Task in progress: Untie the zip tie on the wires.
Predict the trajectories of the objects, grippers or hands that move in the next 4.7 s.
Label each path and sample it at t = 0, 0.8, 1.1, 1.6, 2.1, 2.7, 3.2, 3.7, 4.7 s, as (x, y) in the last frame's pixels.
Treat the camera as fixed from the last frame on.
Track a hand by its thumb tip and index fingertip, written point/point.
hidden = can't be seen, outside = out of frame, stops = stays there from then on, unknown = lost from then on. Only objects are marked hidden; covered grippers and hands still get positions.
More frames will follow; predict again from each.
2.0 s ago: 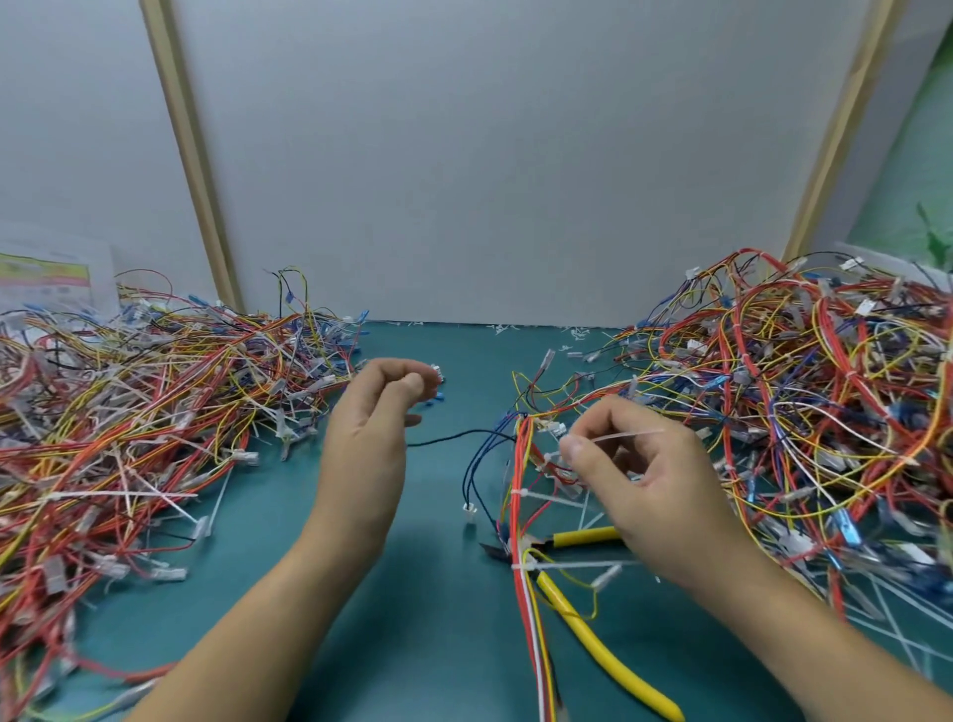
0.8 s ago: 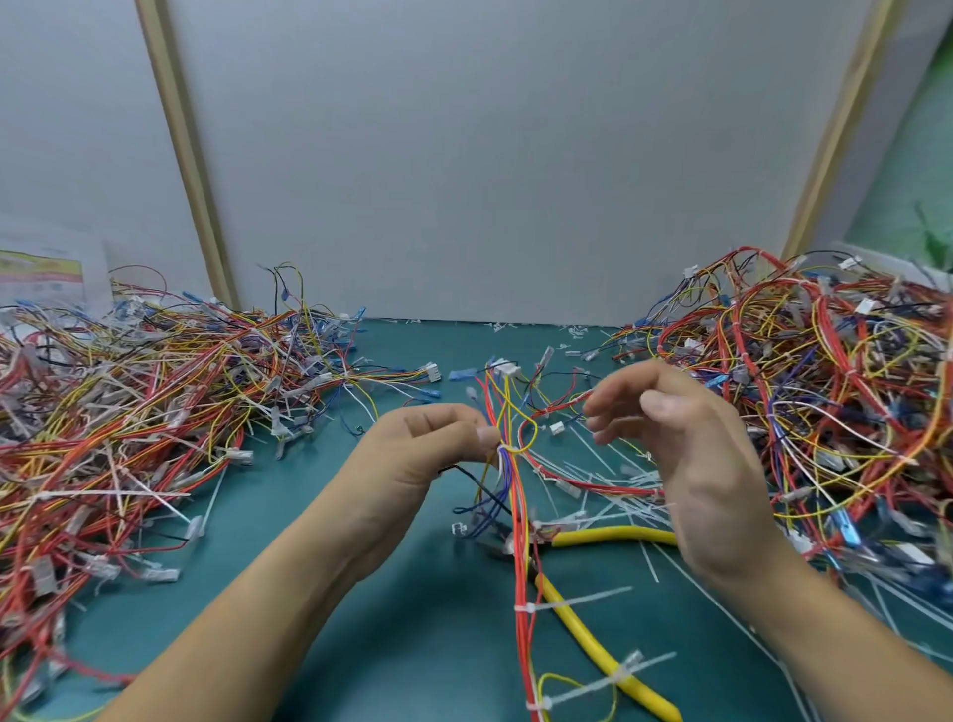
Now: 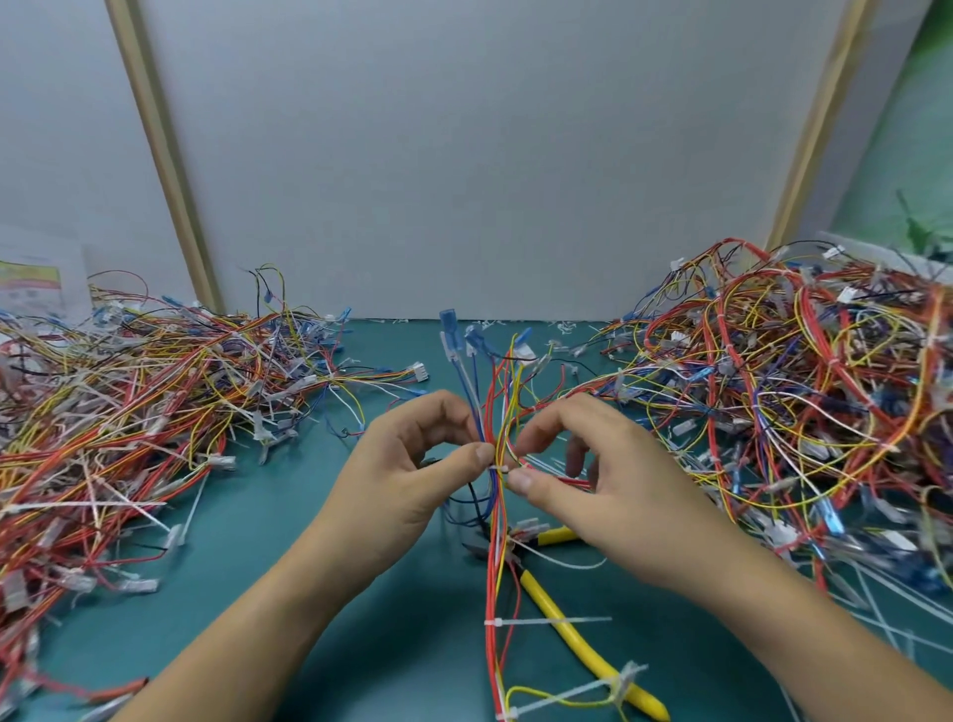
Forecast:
red and yellow wire harness with zip ties: (496, 551) (484, 571) (484, 573) (480, 566) (465, 590) (508, 604) (526, 607) (529, 607) (534, 619)
left hand: (498, 450)/(485, 450) (503, 497)/(483, 478) (504, 499)/(487, 474) (470, 435)/(498, 444) (483, 424)/(504, 451) (538, 518)/(548, 508) (528, 464)/(542, 501) (506, 452)/(506, 464) (513, 457)/(488, 459)
right hand: (508, 474)/(522, 465) (511, 496)/(535, 509) (514, 495)/(541, 511) (508, 517)/(534, 532) (496, 590)/(516, 598) (558, 409)/(533, 446) (583, 391)/(552, 378) (532, 442)/(514, 467) (551, 422)/(550, 434)

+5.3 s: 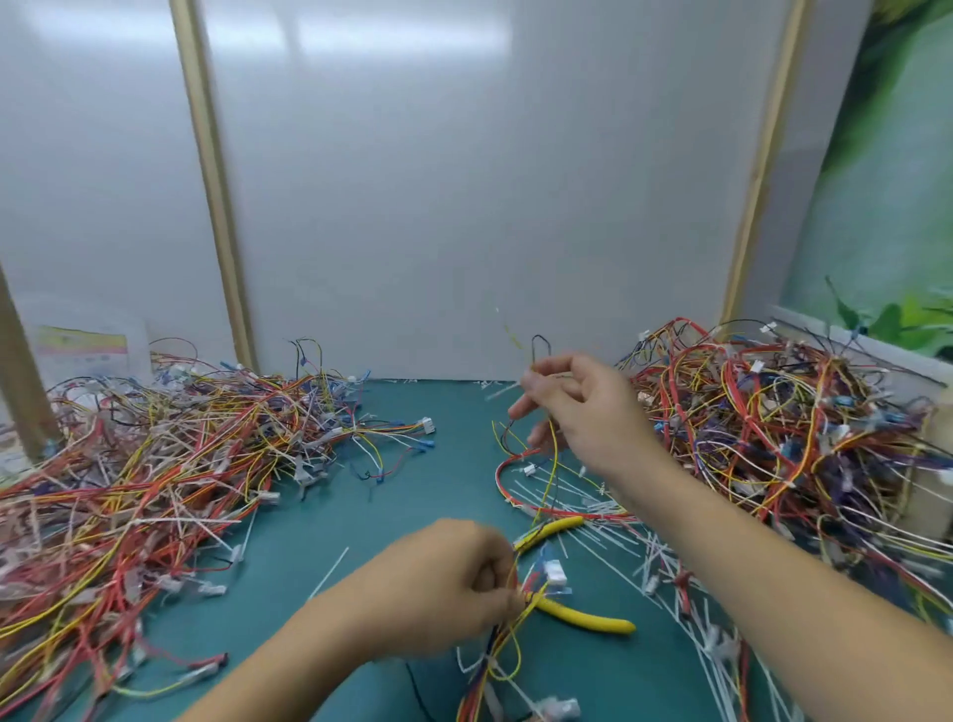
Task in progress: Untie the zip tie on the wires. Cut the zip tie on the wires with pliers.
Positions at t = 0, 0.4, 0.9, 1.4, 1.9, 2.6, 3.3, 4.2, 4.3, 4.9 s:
red and yellow wire harness with zip ties: (506, 618) (472, 492) (449, 485) (426, 446) (455, 416) (400, 408) (424, 417) (459, 414) stops
yellow-handled cutting pliers: (558, 595) (558, 595) (558, 595) (558, 595) (558, 595) (512, 571) (519, 461) (510, 479) stops
left hand: (526, 596)/(490, 596) (459, 329)/(452, 351) (490, 462)/(492, 519) (457, 336)/(470, 366) (459, 439)/(466, 448) (397, 408)/(417, 404) (441, 430)/(445, 439) (474, 458)/(467, 423) stops
right hand: (526, 373)/(530, 377) (509, 443)/(470, 513) (496, 324)/(472, 327) (446, 474)/(441, 508) (479, 416)/(474, 442) (530, 618)/(525, 486) (542, 469)/(512, 494) (530, 478)/(511, 517) stops

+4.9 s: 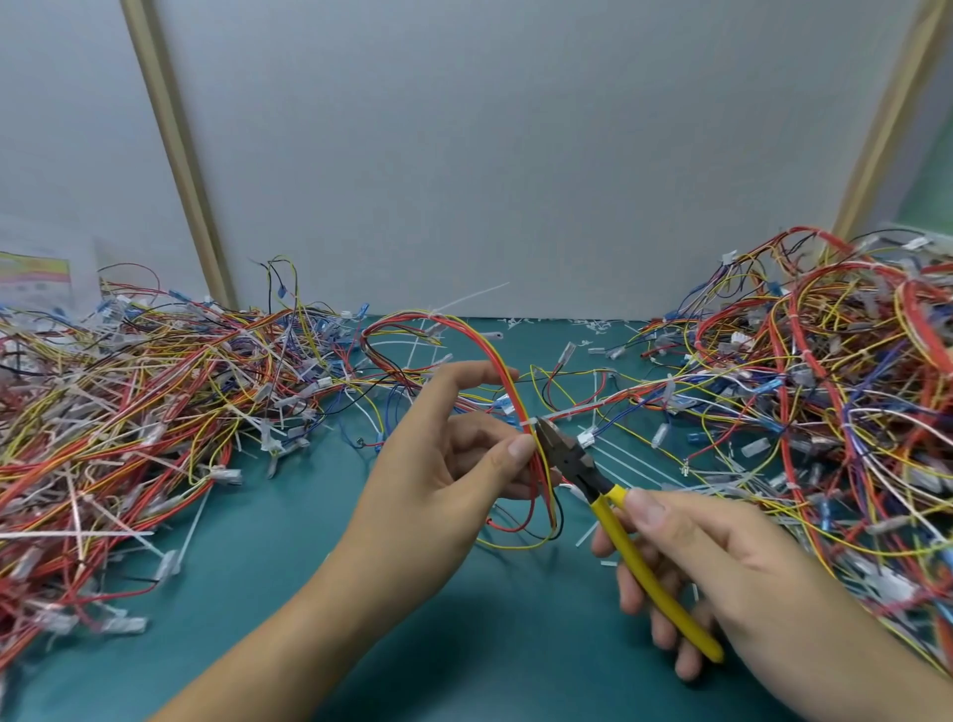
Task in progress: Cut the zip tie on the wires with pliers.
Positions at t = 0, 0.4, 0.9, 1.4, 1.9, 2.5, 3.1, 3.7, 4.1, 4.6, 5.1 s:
red and yellow wire harness with zip ties: (500, 372) (502, 372) (477, 402) (487, 426) (597, 441) (580, 484) (596, 484) (529, 422) stops
yellow-handled cutting pliers: (608, 502) (615, 502) (620, 493) (642, 461) (753, 397) (710, 413) (721, 408) (622, 504) stops
left hand: (529, 439)/(516, 385) (527, 442)/(521, 388) (475, 377)/(477, 373) (517, 491)/(516, 393) (597, 594)/(653, 482) (613, 505)/(605, 518) (612, 522)/(590, 469) (537, 445)/(520, 379) (542, 450)/(522, 379) (546, 453)/(529, 383) (544, 454)/(526, 386)
right hand: (634, 494)/(585, 548) (640, 493)/(601, 554) (647, 494)/(596, 539) (678, 508)/(606, 516) (682, 468)/(663, 426) (626, 486)/(645, 465) (642, 476)/(657, 453) (640, 481)/(599, 541) (651, 497)/(600, 540) (648, 505)/(597, 541) (644, 503)/(595, 539)

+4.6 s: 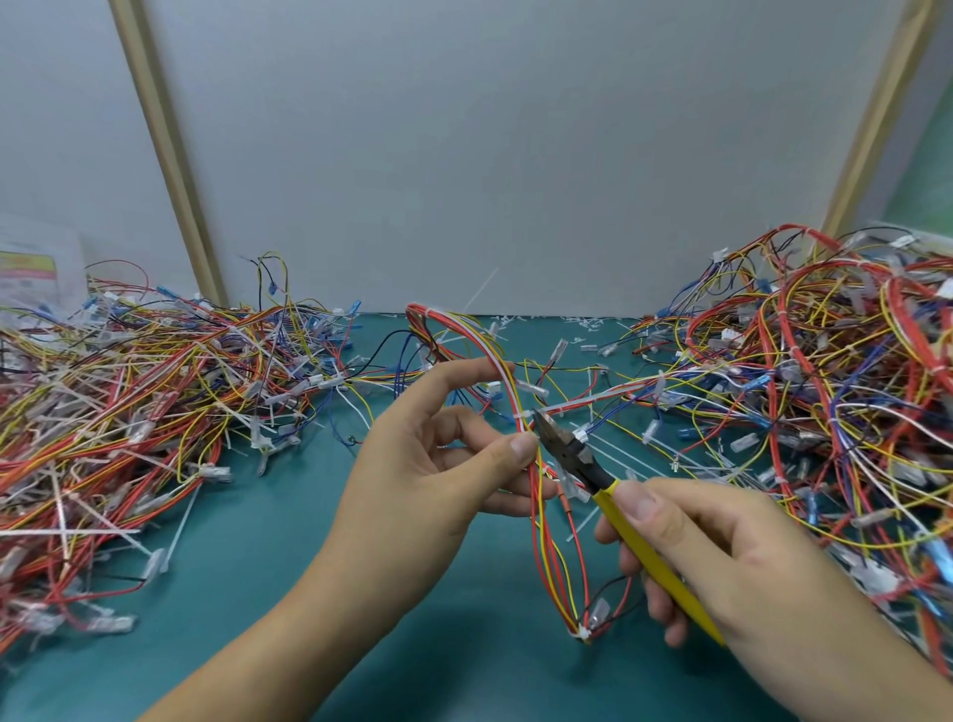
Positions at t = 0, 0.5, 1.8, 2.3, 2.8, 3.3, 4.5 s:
red and yellow wire harness with zip ties: (521, 420) (521, 422) (527, 469) (592, 519) (587, 527) (571, 518) (522, 482)
yellow-handled cutting pliers: (608, 496) (606, 497) (682, 426) (689, 420) (663, 445) (649, 453) (607, 503)
left hand: (533, 448)/(517, 378) (531, 449)/(515, 381) (564, 482)/(561, 423) (626, 576)/(640, 508) (579, 491)/(587, 497) (574, 488)/(563, 473) (507, 433)/(516, 406)
right hand: (633, 498)/(585, 535) (629, 495)/(582, 532) (656, 498)/(631, 482) (631, 478)/(637, 464) (626, 495)/(631, 468) (613, 497)/(615, 475) (637, 487)/(590, 538)

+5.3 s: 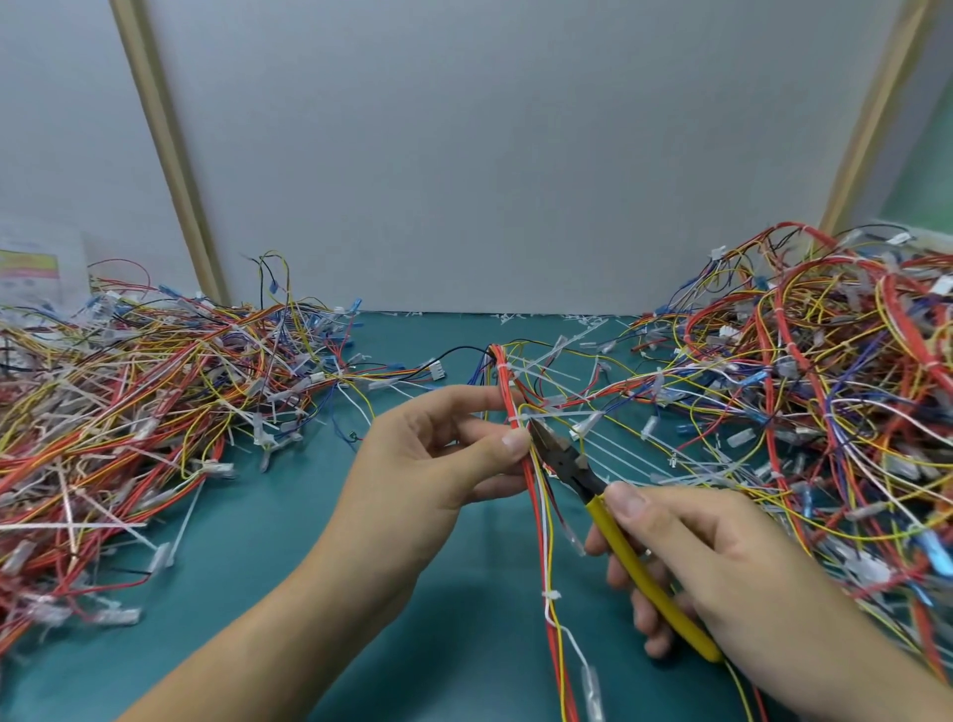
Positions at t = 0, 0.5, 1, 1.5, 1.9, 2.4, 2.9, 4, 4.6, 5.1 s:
red and yellow wire harness with zip ties: (535, 484) (538, 483) (538, 482) (538, 482) (538, 485) (527, 483) (582, 522) (558, 544) (553, 532) (541, 501)
yellow-handled cutting pliers: (600, 506) (601, 505) (604, 506) (605, 504) (603, 503) (637, 455) (696, 408) (619, 456) (674, 421) (602, 502)
left hand: (523, 437)/(527, 403) (526, 443)/(527, 406) (527, 446)/(528, 410) (530, 446)/(532, 405) (532, 447)/(533, 408) (519, 428)/(528, 418) (591, 529)/(594, 506) (577, 534)/(550, 458) (564, 514)/(549, 424) (525, 461)/(504, 355)
right hand: (616, 487)/(584, 550) (604, 479)/(583, 550) (608, 488)/(598, 569) (610, 488)/(586, 557) (601, 459)/(592, 560) (616, 485)/(610, 521) (650, 462)/(636, 451) (588, 534)/(587, 508) (637, 451)/(641, 451) (602, 461)/(585, 550)

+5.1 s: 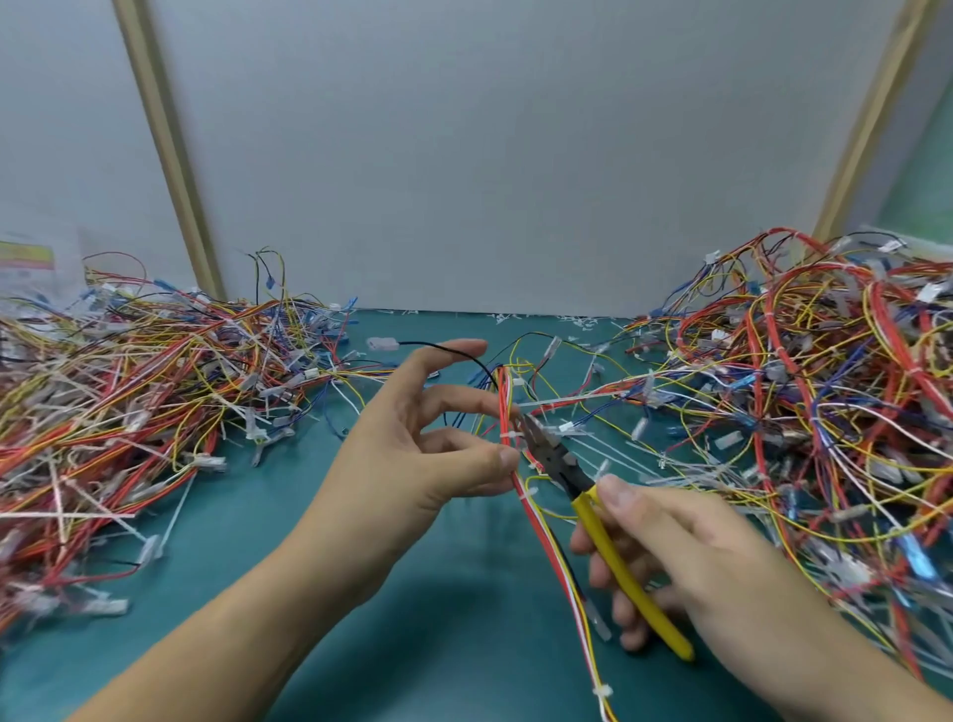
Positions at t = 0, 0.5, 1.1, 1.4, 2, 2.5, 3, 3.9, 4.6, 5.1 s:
red and yellow wire harness with zip ties: (529, 499) (528, 491) (534, 493) (534, 491) (563, 506) (558, 501) (556, 494) (553, 197) (529, 545) (518, 581)
yellow-handled cutting pliers: (588, 500) (584, 506) (588, 508) (612, 475) (648, 433) (690, 344) (633, 360) outside (619, 390) (603, 403)
left hand: (514, 460)/(496, 354) (509, 448)/(487, 352) (516, 450)/(493, 353) (513, 450)/(489, 376) (510, 452)/(492, 428) (413, 361)/(446, 358) (417, 335)/(435, 334) outside (546, 446)/(539, 414) (546, 493)/(532, 495)
right hand: (589, 460)/(572, 548) (594, 494)/(569, 565) (603, 488)/(580, 572) (619, 459)/(590, 533) (627, 482)/(597, 473) (648, 393)/(634, 391) (601, 411)/(596, 404) outside (568, 436)/(574, 432) (556, 453)/(564, 446)

